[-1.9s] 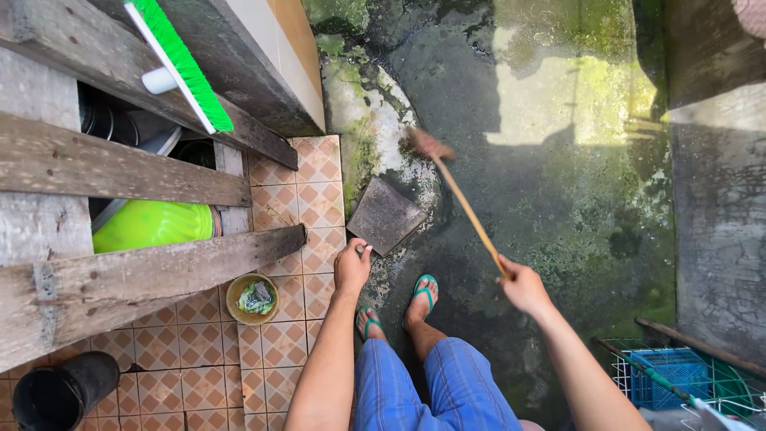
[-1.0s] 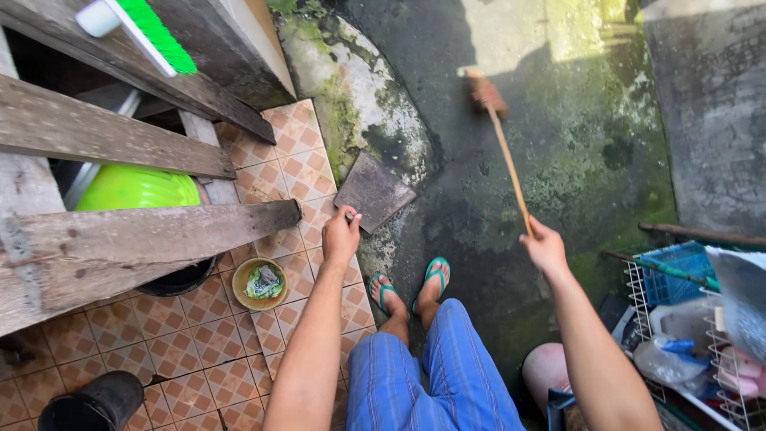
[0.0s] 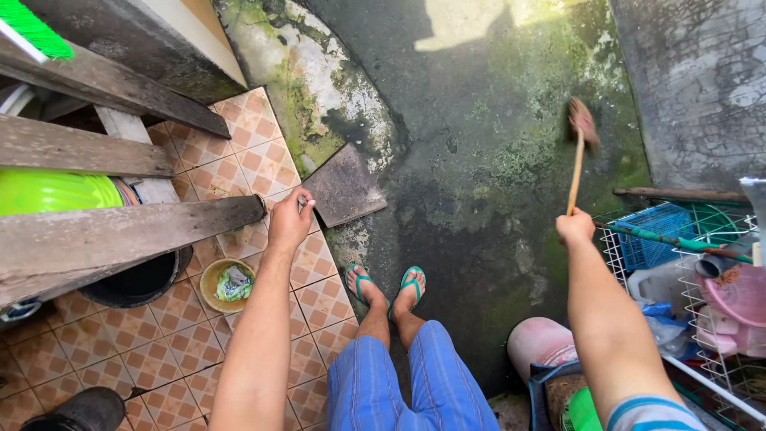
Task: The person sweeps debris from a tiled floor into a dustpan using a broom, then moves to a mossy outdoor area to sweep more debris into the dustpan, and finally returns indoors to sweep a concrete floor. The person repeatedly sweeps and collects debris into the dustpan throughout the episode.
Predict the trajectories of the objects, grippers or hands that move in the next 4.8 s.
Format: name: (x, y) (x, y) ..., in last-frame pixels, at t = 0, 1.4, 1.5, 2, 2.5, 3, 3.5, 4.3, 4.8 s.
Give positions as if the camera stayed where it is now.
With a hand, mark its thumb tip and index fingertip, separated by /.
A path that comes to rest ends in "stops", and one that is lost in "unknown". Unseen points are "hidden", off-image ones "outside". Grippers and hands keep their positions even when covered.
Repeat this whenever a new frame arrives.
straw broom with wooden handle: (578, 160) (480, 193) (423, 215) (443, 186) (396, 163) (442, 297) (415, 259) (464, 374) (436, 424)
dark metal dustpan with long handle: (342, 188) (345, 187) (345, 188) (353, 202) (349, 235) (336, 280) (380, 306) (417, 392) (412, 402)
left hand: (312, 206)/(309, 202) (310, 202)/(308, 198) (312, 204)/(310, 200) (317, 212)/(317, 211) (294, 257)/(291, 253) (285, 281)/(284, 278) (320, 298)/(322, 296) (365, 376)/(367, 375) (378, 387)/(379, 385)
right hand: (554, 220)/(566, 207) (467, 279)/(478, 262) (440, 310)/(447, 286) (483, 299)/(488, 269) (429, 225)/(428, 210) (457, 396)/(462, 380) (420, 329)/(424, 313) outside outside

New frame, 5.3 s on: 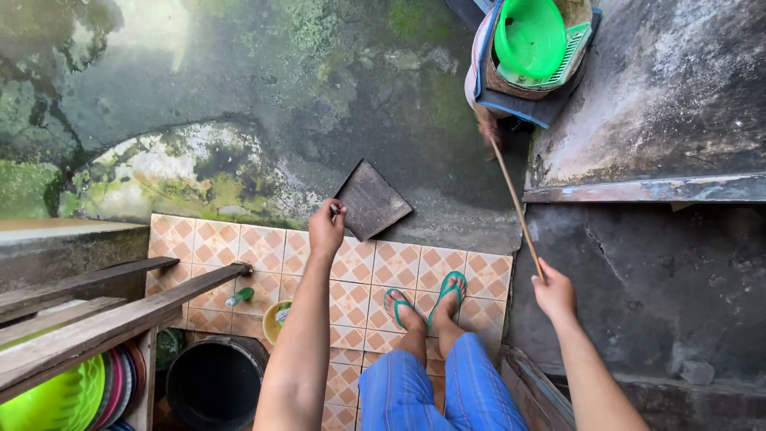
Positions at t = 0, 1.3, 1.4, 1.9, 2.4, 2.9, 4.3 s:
straw broom with wooden handle: (509, 183) (449, 213) (420, 230) (505, 193) (497, 197) (416, 238) (410, 255)
dark metal dustpan with long handle: (370, 202) (371, 183) (367, 183) (368, 184) (371, 185) (366, 185) (376, 210)
left hand: (345, 209)/(342, 207) (342, 189)/(341, 187) (341, 189)/(341, 187) (336, 194)/(336, 191) (341, 198)/(341, 195) (343, 196)/(344, 192) (346, 211)/(349, 208)
right hand: (534, 277)/(540, 256) (465, 299)/(467, 280) (465, 316)/(462, 294) (505, 279)/(502, 261) (520, 301)/(521, 274) (463, 322)/(459, 299) (457, 352)/(456, 327)

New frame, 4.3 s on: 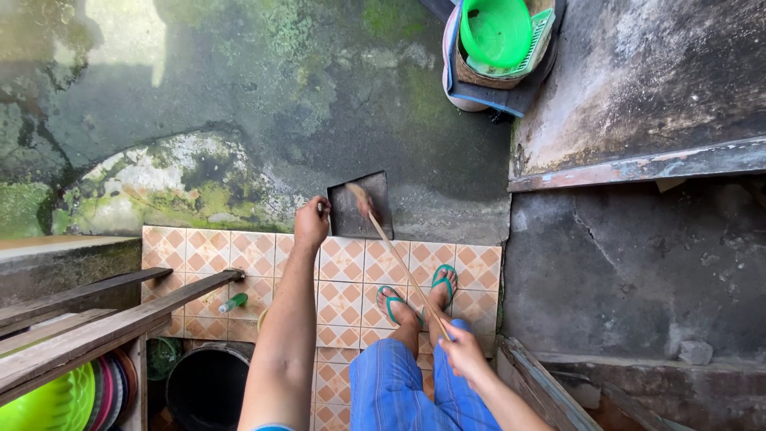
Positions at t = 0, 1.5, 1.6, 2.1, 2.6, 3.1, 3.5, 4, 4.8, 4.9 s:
straw broom with wooden handle: (391, 249) (409, 228) (408, 222) (435, 183) (445, 169) (421, 163) (402, 159) (396, 161) (387, 117) (387, 107)
dark metal dustpan with long handle: (356, 207) (359, 312) (359, 307) (378, 284) (409, 274) (406, 282) (371, 296) (353, 279) (372, 224) (371, 213)
left hand: (326, 209)/(329, 206) (312, 291)/(305, 290) (317, 286)/(310, 286) (340, 268)/(333, 270) (361, 276)/(357, 282) (361, 270)/(354, 276) (340, 264)/(332, 276) (326, 262)/(318, 267) (348, 225)/(342, 225) (351, 220)/(346, 221)
right hand: (441, 341)/(440, 317) (470, 286)/(470, 259) (473, 280)/(472, 253) (505, 229)/(502, 204) (521, 204)/(506, 180) (507, 206)/(492, 179) (491, 206)/(481, 177) (479, 210)/(467, 183) (461, 143)/(457, 131) (455, 137)/(452, 126)

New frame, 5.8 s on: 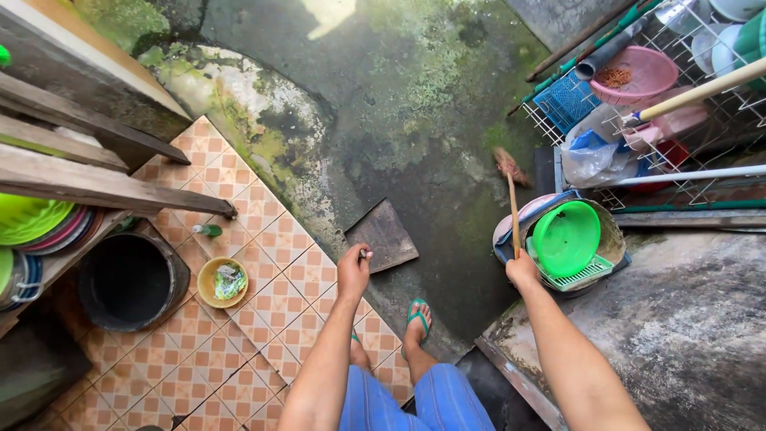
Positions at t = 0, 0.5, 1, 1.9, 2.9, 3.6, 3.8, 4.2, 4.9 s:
straw broom with wooden handle: (512, 200) (487, 212) (473, 211) (492, 182) (495, 174) (467, 161) (476, 154) (400, 213) (441, 205)
dark metal dustpan with long handle: (381, 237) (385, 224) (385, 223) (371, 217) (364, 206) (359, 199) (356, 195) (355, 196) (370, 195)
left hand: (371, 253)/(370, 250) (368, 237)/(368, 234) (357, 239)/(358, 236) (341, 229)/(340, 227) (330, 215)/(328, 214) (318, 201)/(316, 200) (318, 200)/(315, 199) (319, 196)/(317, 195) (335, 198)/(333, 196)
right hand: (511, 258)/(514, 245) (479, 282)/(484, 267) (486, 301)/(495, 277) (501, 265)/(511, 249) (494, 243)/(502, 225) (485, 244)/(491, 226) (478, 220)/(480, 204) (455, 279)/(446, 258) (462, 281)/(461, 262)

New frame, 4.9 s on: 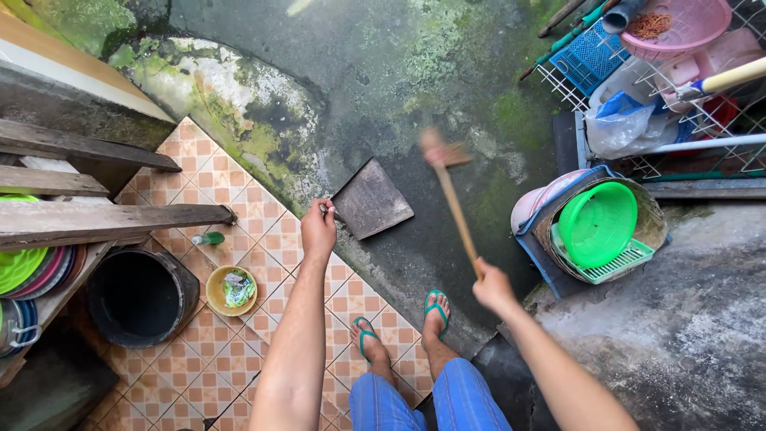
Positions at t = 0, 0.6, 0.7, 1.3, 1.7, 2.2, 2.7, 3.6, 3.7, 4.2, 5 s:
straw broom with wooden handle: (451, 198) (528, 170) (504, 178) (494, 191) (438, 218) (494, 167) (422, 233) (431, 283) (435, 294) (470, 366) outside
dark metal dustpan with long handle: (370, 200) (371, 203) (371, 204) (374, 206) (374, 216) (369, 220) (364, 227) (338, 377) (341, 395) outside outside
left hand: (332, 209)/(329, 206) (332, 217)/(330, 214) (333, 218)/(331, 215) (331, 220)/(330, 218) (334, 227)/(333, 224) (329, 234)/(328, 233) (332, 241)/(330, 240) (303, 355)/(298, 353) (307, 368)/(304, 366) (375, 397)/(374, 394) outside
right hand: (481, 281)/(478, 259) (521, 251)/(530, 229) (508, 257)/(511, 237) (509, 290)/(513, 264) (476, 301)/(467, 281) (507, 258)/(509, 233) (493, 332)/(487, 302) (467, 394)/(473, 352) (468, 405)/(474, 363) outside/(492, 429) outside

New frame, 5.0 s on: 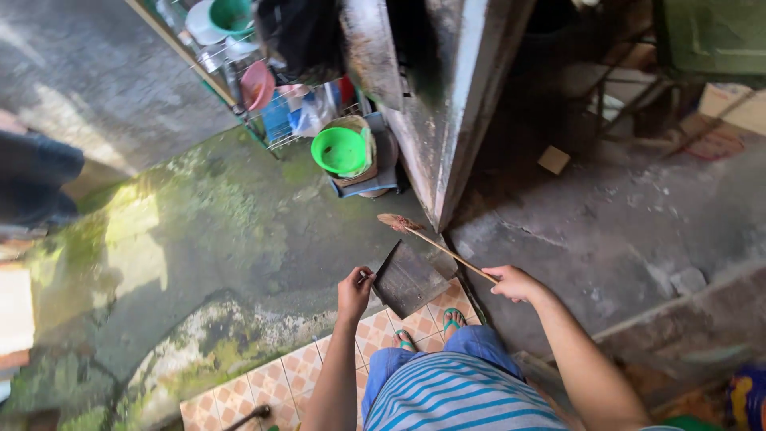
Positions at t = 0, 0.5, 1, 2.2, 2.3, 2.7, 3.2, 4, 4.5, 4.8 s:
straw broom with wooden handle: (436, 245) (479, 268) (554, 258) (654, 225) (664, 230) (727, 233) outside outside outside outside
dark metal dustpan with long handle: (406, 280) (429, 276) (489, 258) (598, 192) (610, 192) (681, 191) outside outside outside outside
left hand: (373, 276)/(370, 274) (413, 270)/(410, 265) (468, 246)/(465, 243) (587, 176)/(586, 170) (602, 174)/(601, 168) (685, 165)/(683, 159) outside outside outside outside
right hand: (492, 290)/(483, 270) (517, 331)/(520, 312) (562, 308)/(572, 295) (633, 276)/(645, 275) (642, 279)/(653, 276) (710, 276)/(720, 274) outside outside outside outside

